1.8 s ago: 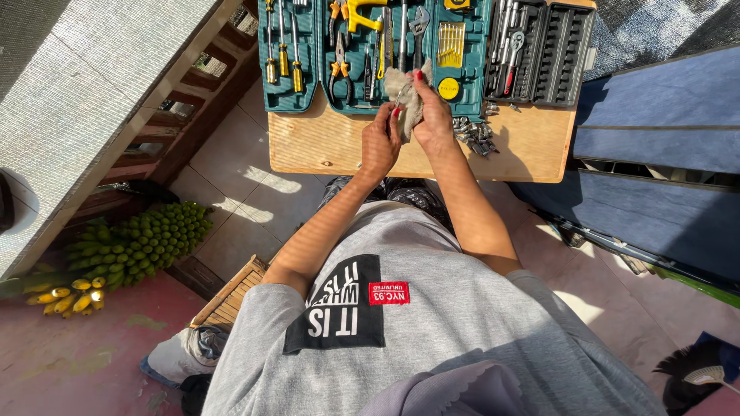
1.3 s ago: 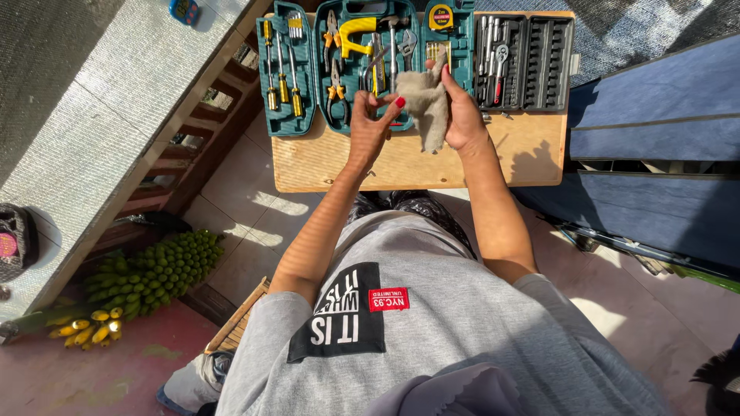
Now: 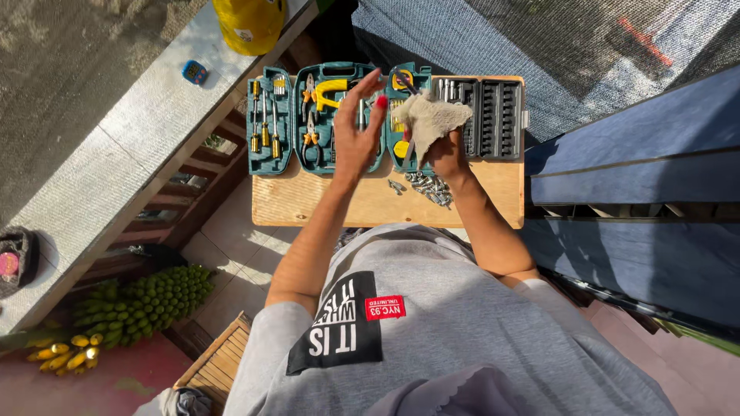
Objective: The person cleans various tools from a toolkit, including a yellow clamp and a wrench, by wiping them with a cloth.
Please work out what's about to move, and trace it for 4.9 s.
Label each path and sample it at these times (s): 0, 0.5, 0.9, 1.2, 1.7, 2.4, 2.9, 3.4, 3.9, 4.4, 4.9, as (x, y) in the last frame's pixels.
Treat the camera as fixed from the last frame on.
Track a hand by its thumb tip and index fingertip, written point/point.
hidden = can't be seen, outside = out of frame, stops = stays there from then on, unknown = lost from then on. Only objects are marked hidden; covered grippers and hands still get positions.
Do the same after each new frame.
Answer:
beige cleaning cloth: (430, 120) (418, 168) (425, 137) (418, 135) (418, 142) (410, 166) (390, 172) (388, 173) (399, 141) (414, 147) (430, 160)
L-shaped metal wrench: (408, 90) (384, 93) (394, 102) (393, 104) (391, 99) (367, 92) (367, 111) (350, 102) (341, 115) (333, 125) (327, 134)
left hand: (382, 100)/(371, 73) (352, 67)/(363, 53) (365, 79)/(373, 65) (386, 85)/(388, 72) (360, 81)/(366, 67) (334, 70)/(340, 56) (349, 90)/(354, 84) (371, 111)/(381, 104) (396, 143)/(397, 140) (398, 162)/(391, 166) (327, 147)/(336, 152)
right hand: (428, 118)/(416, 105) (412, 170)/(396, 157) (415, 152)/(411, 134) (406, 131)/(395, 118) (404, 153)/(397, 138) (399, 176)/(394, 155) (385, 172)/(377, 162) (388, 178)/(380, 167) (409, 139)/(397, 138) (415, 141)/(404, 139) (437, 156)/(430, 154)

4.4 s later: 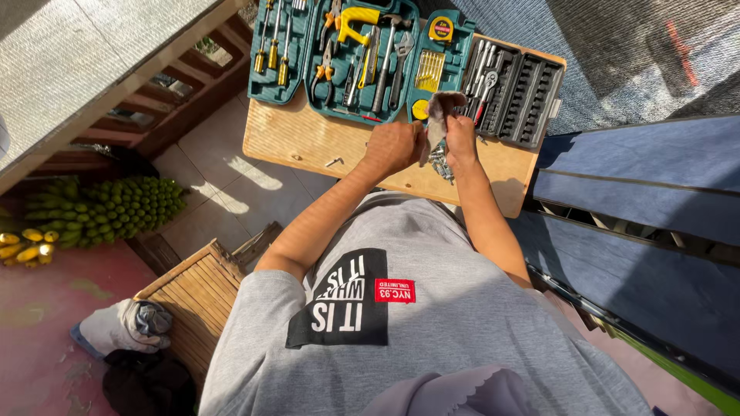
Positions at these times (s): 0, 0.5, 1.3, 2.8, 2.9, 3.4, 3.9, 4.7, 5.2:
beige cleaning cloth: (439, 119) (451, 137) (442, 148) (432, 141) (433, 139) (442, 96) (456, 115) (448, 123) (424, 127)
L-shaped metal wrench: (367, 77) (354, 84) (354, 107) (346, 104) stops
small metal socket bit: (333, 162) hidden hidden (344, 140) (358, 127) (420, 102) (430, 91) (436, 83) (431, 70)
left hand: (424, 134)/(415, 136) (346, 98)/(353, 106) (333, 94)/(333, 95) (346, 143)/(343, 143) (358, 130)/(357, 130) (415, 108)/(418, 105) (424, 97)/(427, 95) (426, 93)/(431, 89) (424, 88)/(429, 78)
right hand: (442, 113)/(431, 109) (460, 133)/(453, 130) (451, 145)/(444, 149) (442, 138)/(434, 143) (443, 132)/(433, 135) (471, 99)/(444, 91) (475, 104)/(460, 98) (417, 117)/(420, 116) (433, 109)/(426, 105)

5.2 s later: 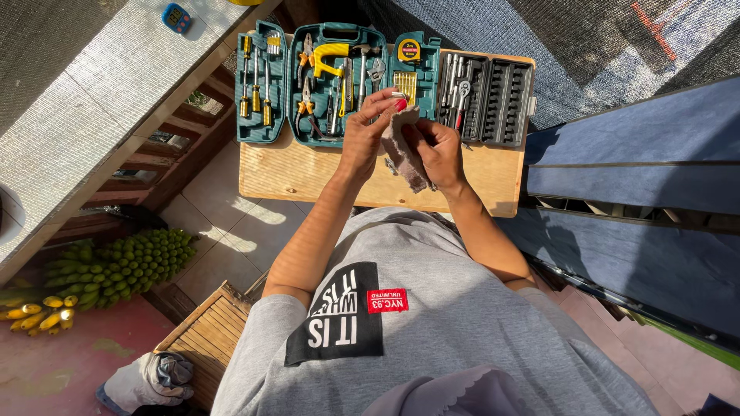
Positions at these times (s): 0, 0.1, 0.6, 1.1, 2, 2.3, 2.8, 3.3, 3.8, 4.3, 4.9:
beige cleaning cloth: (404, 148) (403, 148) (404, 152) (406, 155) (430, 124) (406, 145) (415, 148) (410, 149) (403, 151) (410, 154) (409, 155)
small metal socket bit: (399, 95) (399, 96) (402, 101) (403, 107) (398, 103) (406, 118) (406, 122) (407, 123) (406, 124) (413, 122) (413, 123)
left hand: (397, 112)/(401, 101) (393, 110)/(400, 101) (404, 113)/(404, 106) (404, 116)/(403, 110) (392, 110)/(394, 103) (395, 114)/(399, 106) (401, 118)/(401, 110) (404, 119)/(404, 115) (405, 124)/(404, 120) (402, 122)/(407, 115) (403, 120)/(412, 110)
right hand: (409, 130)/(402, 127) (410, 132)/(404, 126) (411, 134)/(404, 129) (415, 138)/(406, 134) (437, 123)/(443, 110) (414, 131)/(413, 126) (409, 132)/(411, 128) (407, 133)/(412, 130) (405, 138)/(408, 135) (419, 135)/(412, 133) (418, 138)/(412, 138)

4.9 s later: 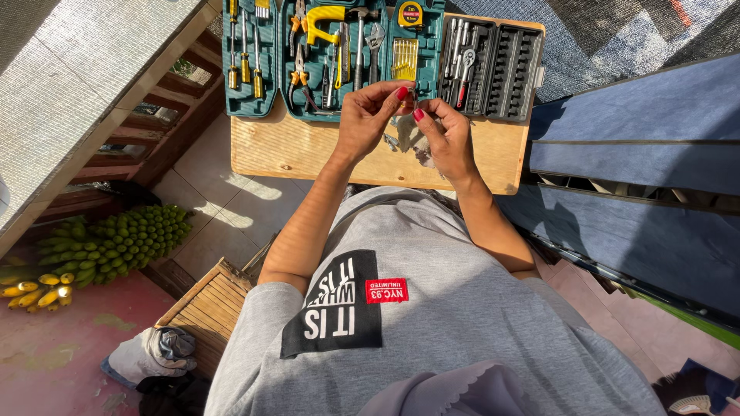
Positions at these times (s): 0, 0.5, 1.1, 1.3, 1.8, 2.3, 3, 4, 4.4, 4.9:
beige cleaning cloth: (408, 133) (413, 138) (427, 144) (428, 145) (432, 142) (431, 149) (439, 142) (439, 142) (431, 142) (428, 136)
small metal socket bit: (413, 98) (413, 101) (421, 118) (424, 120) (425, 117) (422, 117) (429, 101) stops
left hand: (402, 95)/(411, 84) (406, 101)/(413, 84) (416, 114)/(417, 95) (417, 119)/(420, 95) (422, 118)/(405, 89) (420, 116)/(393, 93) (424, 123)/(408, 91) (419, 120)/(397, 96) (416, 123)/(399, 105) (422, 117)/(421, 107)
right hand: (417, 114)/(412, 115) (421, 116)/(414, 115) (416, 127)/(420, 126) (420, 128)/(426, 126) (420, 123)/(429, 124) (424, 126)/(422, 122) (431, 109)/(428, 103) (434, 111)/(430, 107) (430, 110)/(426, 112) (432, 107)/(430, 106)

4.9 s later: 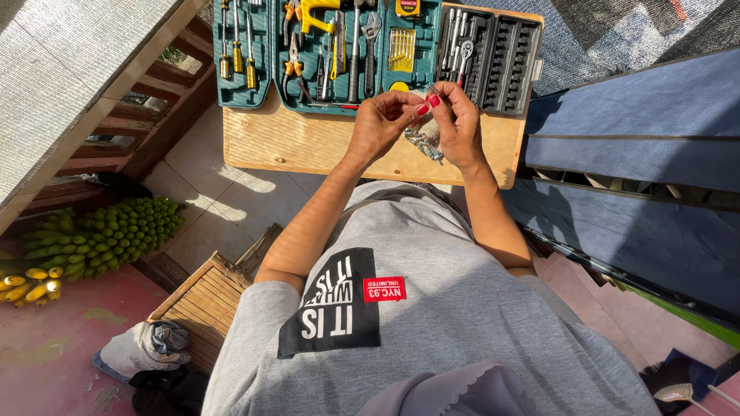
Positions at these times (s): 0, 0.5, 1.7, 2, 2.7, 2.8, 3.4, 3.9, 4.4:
beige cleaning cloth: (427, 129) (436, 104) (425, 108) (401, 112) (401, 111) (401, 110) (410, 103) (424, 94) (397, 116)
small metal socket bit: (429, 97) (417, 99) hidden hidden hidden hidden (386, 85) hidden hidden
left hand: (420, 110)/(420, 100) (411, 108)/(409, 106) (396, 126)/(399, 119) (395, 119)/(393, 111) (394, 99)/(395, 91) (397, 103)/(398, 95) (382, 86)/(386, 82) (398, 111)/(402, 107) (385, 80)/(386, 70)
right hand: (431, 99)/(428, 98) (449, 95)/(448, 81) (430, 100)/(419, 102) (416, 107)/(409, 102) (416, 93)/(403, 89) (409, 94)/(400, 89) (425, 99)/(415, 82) (410, 117)/(413, 88) (430, 100)/(405, 96)

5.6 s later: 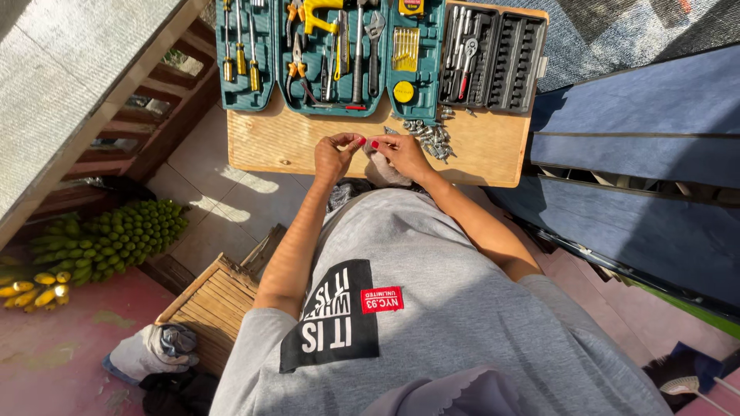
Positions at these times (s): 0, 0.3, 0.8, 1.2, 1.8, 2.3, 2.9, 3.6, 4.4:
beige cleaning cloth: (385, 166) (377, 169) (347, 159) (353, 145) (420, 127) (472, 72) (479, 61) (482, 57) (465, 83)
small metal socket bit: (368, 142) (368, 149) (351, 143) (357, 132) (430, 100) (481, 44) (485, 23) (491, 23) hidden
left hand: (362, 142)/(359, 140) (363, 147)/(361, 147) (348, 139)/(347, 138) (354, 128)/(351, 126) (428, 86)/(428, 83) (470, 25)/(468, 15) (451, 60)/(453, 52) (448, 64)/(449, 56) (448, 63)/(450, 62)
right hand: (377, 147)/(375, 140) (374, 152)/(373, 150) (354, 148)/(352, 143) (362, 142)/(363, 136) (435, 110)/(436, 106) (482, 45)/(480, 47) (485, 16)/(487, 19) (495, 24)/(490, 19) (488, 86)/(482, 72)

